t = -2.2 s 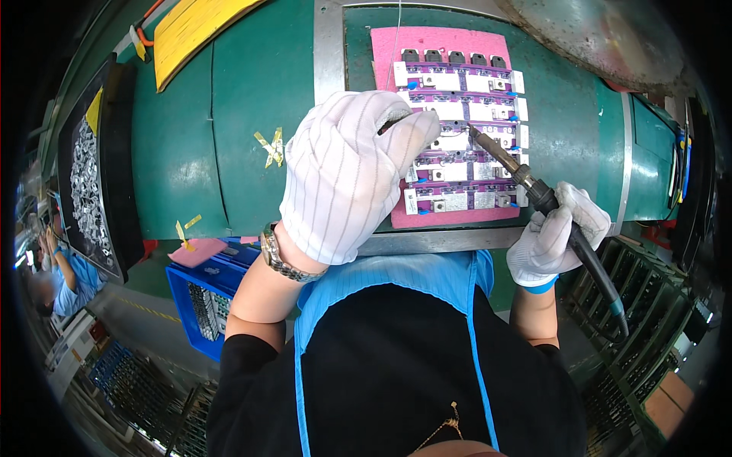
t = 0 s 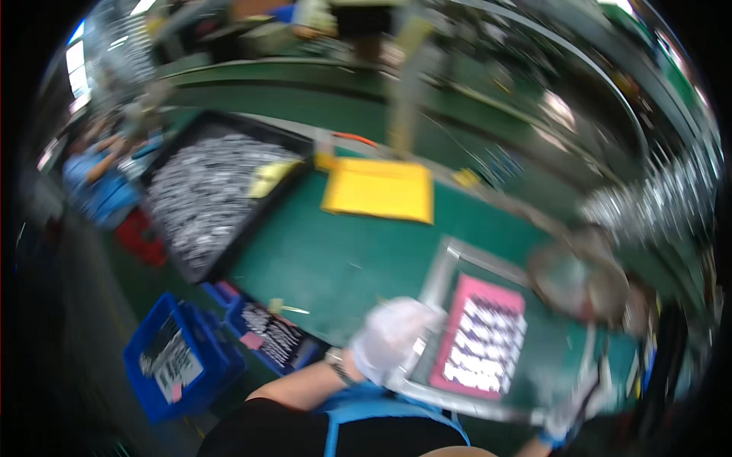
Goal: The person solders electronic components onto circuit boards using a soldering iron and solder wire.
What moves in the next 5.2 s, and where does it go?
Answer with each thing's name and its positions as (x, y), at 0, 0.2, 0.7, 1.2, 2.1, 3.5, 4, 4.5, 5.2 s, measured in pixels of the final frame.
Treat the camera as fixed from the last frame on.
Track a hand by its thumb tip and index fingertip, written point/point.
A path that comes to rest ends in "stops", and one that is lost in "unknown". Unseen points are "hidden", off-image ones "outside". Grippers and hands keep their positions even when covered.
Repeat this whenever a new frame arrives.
soldering iron: (591, 388) (561, 374) (546, 352) (539, 364) (536, 364) (526, 361) (530, 360) stops
solder wire: hidden (445, 257) (445, 220) stops
left hand: (419, 324)/(438, 317) (418, 335)/(435, 323) (251, 368)/(83, 114) (95, 227)/(59, 119) (355, 289)/(320, 187) (419, 325)/(431, 282) (424, 319)/(436, 280) (425, 320)/(436, 279) (411, 292)/(423, 255)
right hand: (586, 376)/(602, 362) (556, 382)/(569, 370) (544, 366)/(553, 354) (535, 375)/(542, 370) (530, 369)/(536, 358) (523, 362)/(528, 357) (524, 363)/(534, 356) (525, 367)/(537, 357) (527, 372)/(535, 367)

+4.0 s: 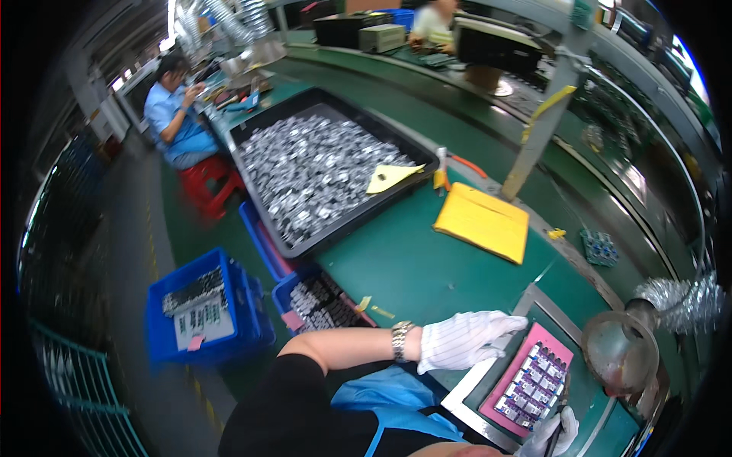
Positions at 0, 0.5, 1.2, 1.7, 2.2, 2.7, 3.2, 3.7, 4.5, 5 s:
soldering iron: (562, 414) (563, 415) (559, 418) (559, 419) (553, 385) (561, 404) stops
solder wire: (542, 272) (542, 272) (542, 272) (543, 275) (544, 305) (522, 360) (506, 367) stops
left hand: (500, 351)/(521, 320) (500, 353)/(521, 319) (494, 325)/(516, 295) (504, 309)/(507, 306) (516, 397)/(525, 393) (497, 342)/(513, 339) (486, 360)/(489, 348) (475, 353)/(491, 347) (473, 357)/(489, 351) (478, 361)/(486, 353)
right hand: (556, 415)/(566, 411) (556, 418)/(568, 412) (554, 423)/(564, 420) (552, 424)/(562, 422) (527, 396)/(538, 392) (543, 410)/(549, 408) (543, 404)/(540, 402) (536, 402)/(544, 404) stops

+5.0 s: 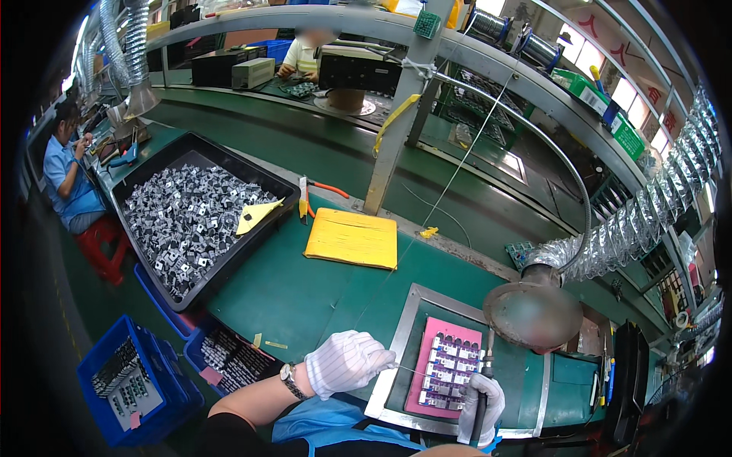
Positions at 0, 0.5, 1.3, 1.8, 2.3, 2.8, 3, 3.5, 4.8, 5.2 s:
soldering iron: (486, 376) (485, 374) (487, 382) (484, 383) (477, 381) (477, 374) (469, 375) (483, 367) (449, 381) (478, 384)
solder wire: (407, 368) (407, 369) (407, 377) (405, 380) (404, 378) (400, 378) (420, 378) (412, 367) (410, 384) (402, 372)
left hand: (384, 366)/(389, 357) (381, 366)/(389, 359) (388, 376)/(388, 371) (383, 379)/(383, 373) (388, 376)/(388, 368) (383, 374)/(385, 366) (397, 384)/(409, 373) (396, 371)/(395, 362) (385, 386)/(398, 380) (377, 373)/(385, 364)
right hand: (464, 385)/(473, 383) (465, 386)/(473, 383) (475, 386)/(481, 382) (472, 386)/(476, 382) (464, 389)/(467, 387) (461, 386)/(461, 371) (457, 386)/(456, 372) (463, 383)/(472, 370) (425, 396)/(440, 388) (461, 393)/(466, 392)

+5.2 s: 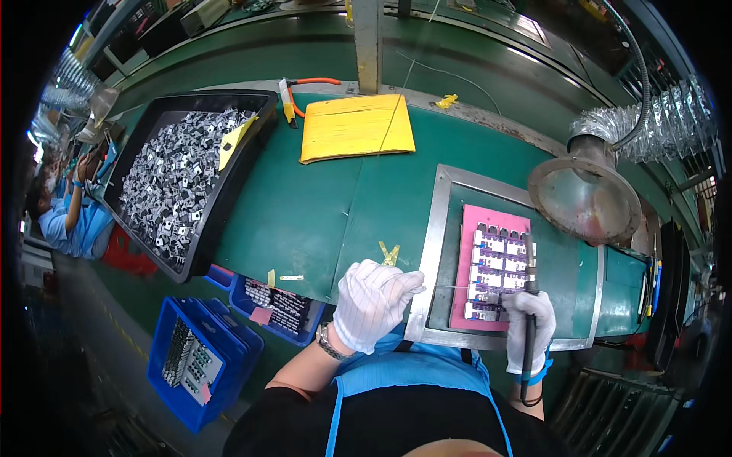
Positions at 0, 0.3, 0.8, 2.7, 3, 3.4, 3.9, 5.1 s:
soldering iron: (531, 291) (531, 287) (529, 286) (525, 281) (520, 284) (517, 283) (518, 291) (515, 312)
solder wire: (439, 287) (440, 280) (442, 280) (368, 13) (357, 21) (372, 67) (319, 104) (483, 313)
left hand: (412, 287)/(419, 277) (408, 288)/(416, 277) (413, 284)/(420, 272) (355, 42)/(351, 38) (341, 47)/(346, 52) (337, 71)/(349, 78) (305, 138)/(323, 134) (451, 329)/(477, 307)
right hand: (511, 302)/(517, 303) (509, 298)/(522, 295) (502, 294)/(519, 291) (507, 295)/(510, 288) (499, 295)/(509, 295) (503, 304)/(503, 292) (500, 302)/(506, 300) (491, 322)/(494, 328)

